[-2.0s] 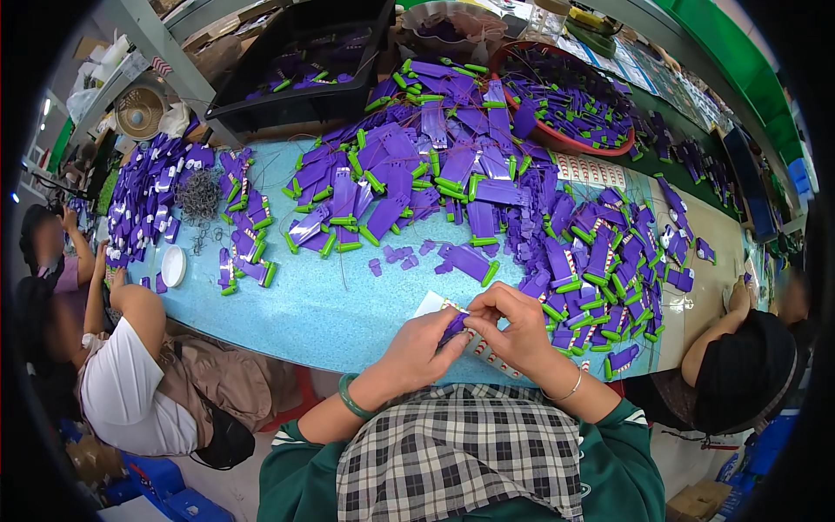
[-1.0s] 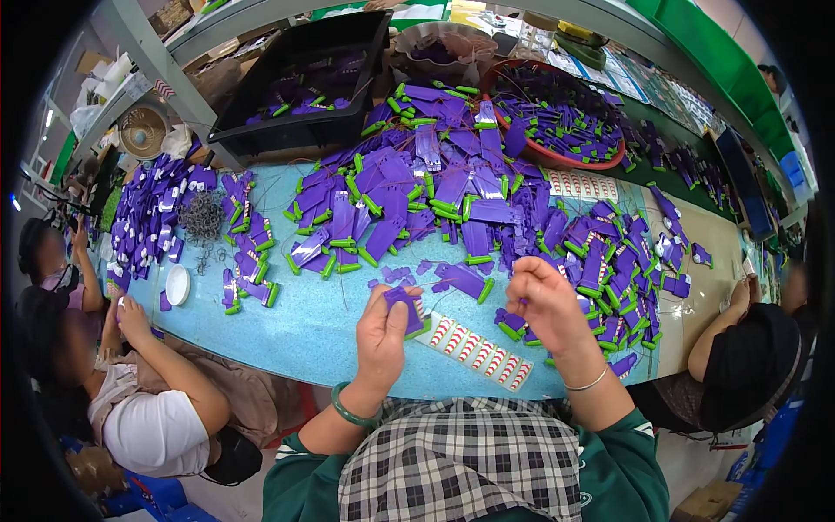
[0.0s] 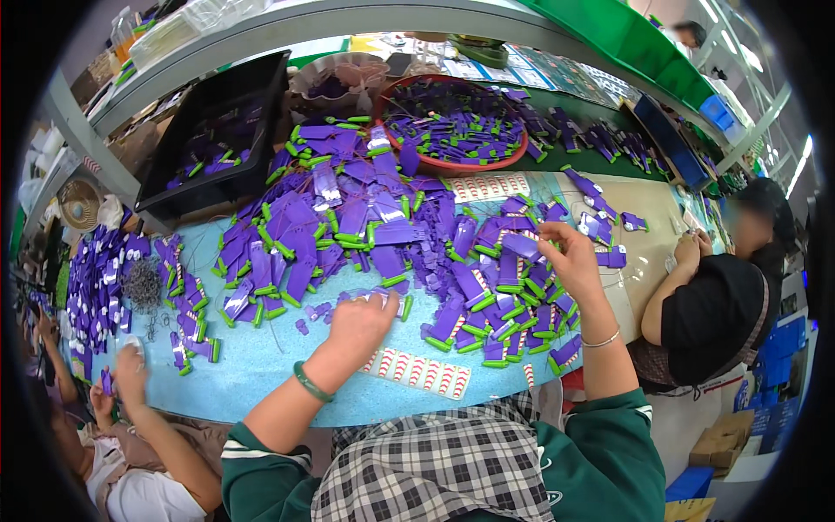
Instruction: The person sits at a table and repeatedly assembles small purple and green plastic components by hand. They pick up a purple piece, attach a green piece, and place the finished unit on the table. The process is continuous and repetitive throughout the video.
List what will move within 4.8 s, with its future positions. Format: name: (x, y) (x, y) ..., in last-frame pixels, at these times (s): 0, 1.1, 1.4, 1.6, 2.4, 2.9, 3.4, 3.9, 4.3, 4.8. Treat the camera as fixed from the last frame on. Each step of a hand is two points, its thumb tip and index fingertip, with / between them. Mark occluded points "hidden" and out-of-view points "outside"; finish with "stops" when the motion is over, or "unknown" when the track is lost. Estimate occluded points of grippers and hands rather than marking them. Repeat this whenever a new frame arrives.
purple toy wing with green tip: (386, 301) (339, 357) (341, 368) (339, 364) (353, 351) (352, 354) (360, 359) (379, 373) (358, 378) (381, 392)
sheet of red and white striped stickers: (412, 371) (389, 386) (401, 378) stops
red and white chevron sticker: hidden hidden (363, 366) (361, 357) (371, 352) (372, 355) (377, 358) (368, 387) (368, 369) (391, 386)
left hand: (378, 317)/(389, 296) (350, 364)/(357, 357) (362, 376)/(361, 366) (365, 370)/(365, 367) (361, 367)/(363, 335) (376, 374)/(371, 342) (381, 374)/(383, 355) (377, 365)/(391, 395) (356, 374)/(352, 371) (368, 392)/(373, 395)
right hand: (537, 246)/(538, 224) (377, 374)/(376, 367) (379, 358)/(376, 347) (373, 351)/(371, 335) (375, 364)/(382, 359) (377, 367)/(385, 362) (380, 363)/(393, 362) (368, 385)/(362, 367) (377, 351)/(364, 345) (365, 365)/(377, 377)

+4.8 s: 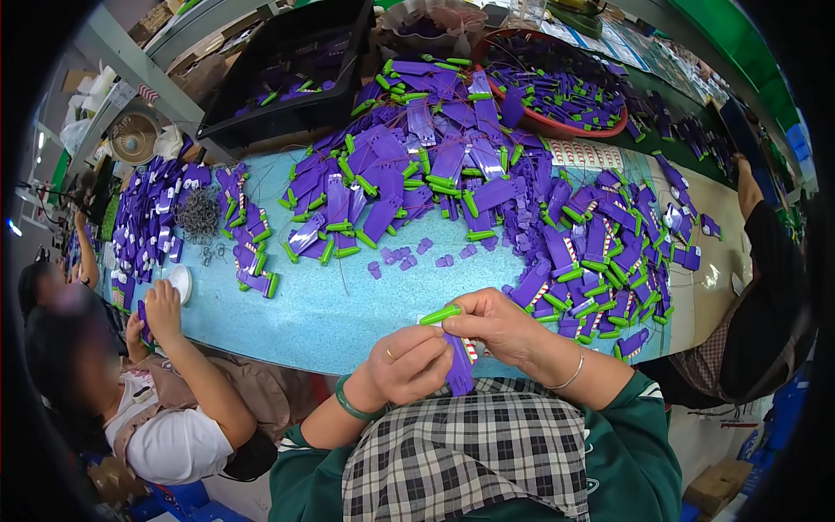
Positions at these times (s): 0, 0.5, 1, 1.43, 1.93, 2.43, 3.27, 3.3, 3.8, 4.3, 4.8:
purple toy wing with green tip: (457, 354) (457, 338) (510, 269) (495, 290) (453, 290) (460, 307) (445, 339) (445, 339) (338, 294) (454, 306) (464, 322)
red and white chevron sticker: (470, 348) (471, 329) (526, 267) (510, 283) (464, 282) hidden hidden hidden (353, 293) hidden hidden
small green piece with thin wire: hidden hidden hidden hidden (441, 309) (427, 300) hidden hidden hidden hidden hidden
left hand: (440, 350)/(447, 355) (447, 338)/(452, 335) (411, 228)/(413, 217) (413, 229)/(410, 221) (447, 319)/(446, 301) (433, 310)/(430, 292) (447, 341)/(446, 334) (445, 343)/(444, 336) (343, 286)/(351, 281) (458, 310)/(461, 308) (473, 328)/(468, 324)
right hand: (444, 321)/(453, 335) (485, 344)/(487, 346) (516, 288)/(514, 268) (506, 309)/(497, 285) (469, 309)/(450, 296) (484, 319)/(472, 297) (463, 339)/(471, 328) (463, 341)/(470, 328) (479, 255)/(475, 252) (476, 302)/(474, 295) (474, 316)/(481, 306)

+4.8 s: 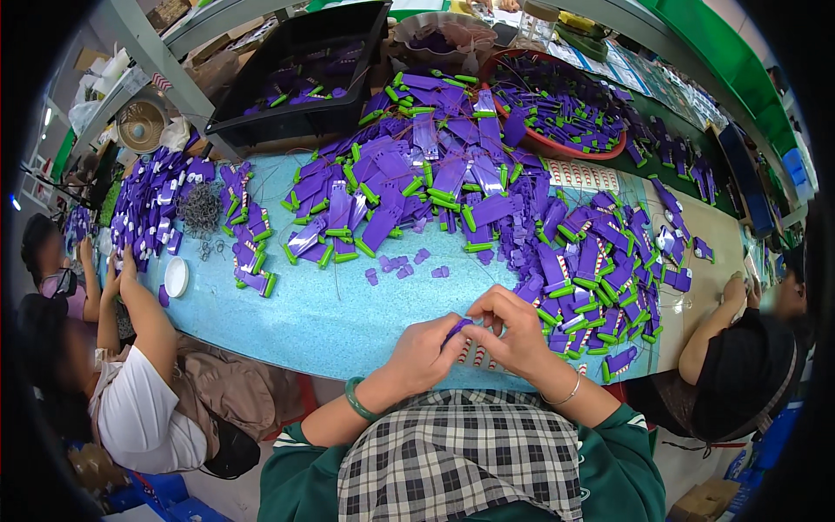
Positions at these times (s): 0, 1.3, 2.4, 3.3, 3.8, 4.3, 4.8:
purple toy wing with green tip: hidden (391, 316) (430, 311) (437, 319) (452, 338) (435, 340) (454, 356)
sheet of red and white striped stickers: (475, 354) (452, 350) (469, 356) stops
red and white chevron sticker: hidden hidden (451, 315) (456, 325) (439, 348) (451, 331) (466, 348)
left hand: (465, 338)/(460, 335) (399, 320)/(403, 300) (431, 326)/(441, 297) (453, 340)/(457, 317) (449, 326)/(464, 350) (435, 338)/(432, 330) (438, 356)/(442, 360)
right hand: (467, 326)/(474, 317) (450, 343)/(451, 335) (446, 329)/(453, 322) (454, 326)/(468, 330) (437, 347)/(440, 324) (464, 308)/(450, 304) (443, 324)/(459, 337)

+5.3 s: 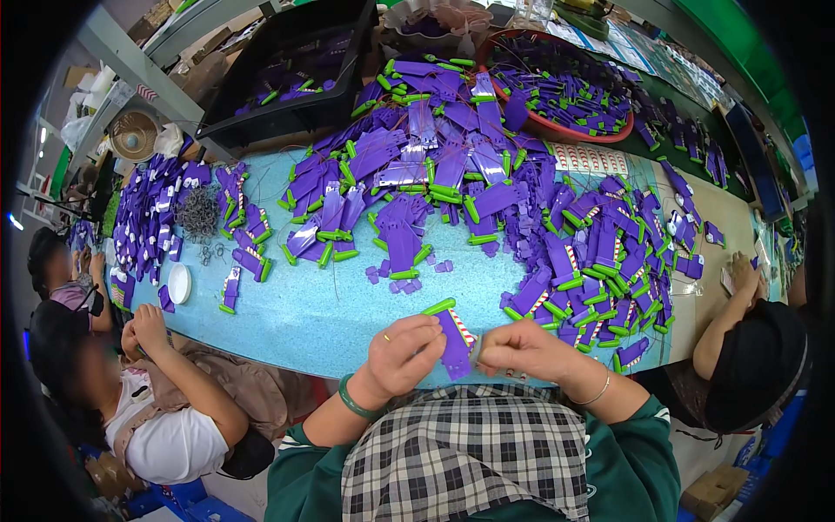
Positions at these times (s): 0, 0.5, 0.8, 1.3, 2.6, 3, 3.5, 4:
purple toy wing with green tip: (453, 341) (521, 272) (502, 293) (502, 295) (464, 332) (442, 332) (278, 299) (426, 309)
red and white chevron sticker: (463, 329) (536, 266) (518, 289) (516, 292) hidden hidden (293, 294) hidden
small green piece with thin wire: hidden hidden hidden (411, 220) (474, 323) hidden hidden hidden
small purple hinge clip: hidden hidden hidden hidden (443, 267) (443, 267) (431, 256) (448, 314)
left hand: (440, 346)/(442, 341) (444, 245)/(449, 235) (432, 218)/(439, 209) (412, 240)/(415, 237) (466, 328)/(468, 319) (458, 341)/(454, 328) (288, 287)/(292, 280) (434, 310)/(441, 301)
right hand: (482, 352)/(483, 359) (520, 287)/(517, 266) (508, 313)/(501, 284) (509, 315)/(501, 287) (489, 341)/(472, 307) (468, 338)/(463, 319) (458, 270)/(451, 264) (459, 310)/(454, 298)

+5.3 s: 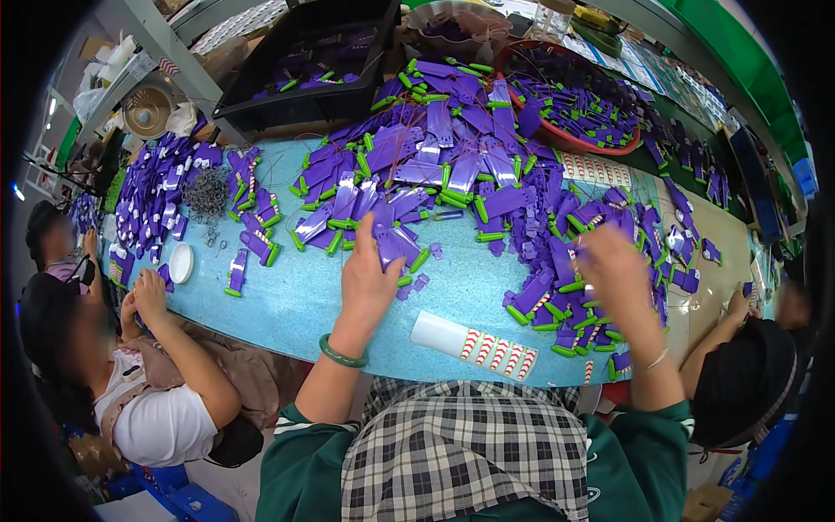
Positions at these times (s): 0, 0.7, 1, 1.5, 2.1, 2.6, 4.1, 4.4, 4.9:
purple toy wing with green tip: (390, 256) (436, 316) (439, 324) (435, 295) (442, 300) (451, 314) (466, 348) (473, 322) (503, 284)
red and white chevron sticker: hidden hidden (460, 328) (463, 302) (464, 308) (472, 315) (471, 328) (485, 316) (517, 280)
left hand: (401, 258)/(377, 226) (444, 321)/(451, 309) (455, 332)/(455, 331) (439, 307)/(446, 283) (452, 322)/(460, 291) (461, 328)/(471, 314) (446, 347)/(454, 349) (463, 322)/(463, 316) (447, 235)/(447, 230)
right hand: (572, 272)/(578, 254) (469, 333)/(469, 327) (473, 322)/(477, 314) (458, 316)/(464, 310) (459, 319)/(469, 313) (464, 320)/(480, 307) (462, 341)/(469, 364) (486, 325)/(487, 315) (508, 300)/(504, 278)

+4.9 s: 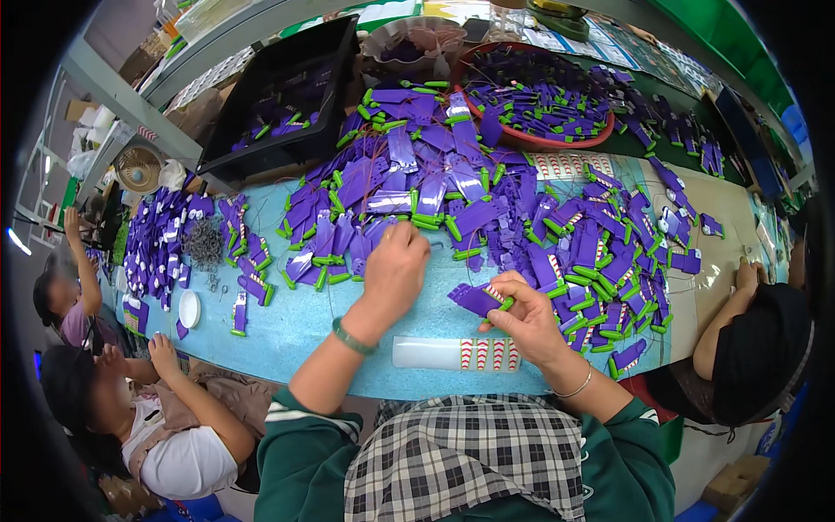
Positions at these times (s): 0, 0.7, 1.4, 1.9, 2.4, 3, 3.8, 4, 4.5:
purple toy wing with green tip: (478, 301) (453, 325) (419, 343) (398, 346) (304, 329) (356, 315) (439, 339) (442, 337) (446, 342)
red and white chevron sticker: (494, 294) (468, 317) (426, 333) (372, 332) (317, 328) hidden hidden hidden hidden
small green piece with thin wire: hidden (416, 328) (462, 335) hidden hidden hidden hidden hidden hidden
small purple hinge clip: hidden hidden hidden hidden hidden (436, 302) (442, 330) (448, 328) (450, 334)
left hand: (423, 258)/(421, 253) (423, 335)/(417, 320) (437, 347)/(434, 338) (403, 350)/(396, 351) (303, 321)/(310, 313) (364, 312)/(369, 306) (449, 341)/(446, 338) (454, 344)/(445, 338) (456, 345)/(451, 345)
right hand: (488, 315)/(481, 293) (470, 336)/(463, 308) (450, 357)/(447, 335) (428, 333)/(436, 321) (439, 269)/(435, 265) (439, 306)/(439, 301) (451, 333)/(456, 326) stops

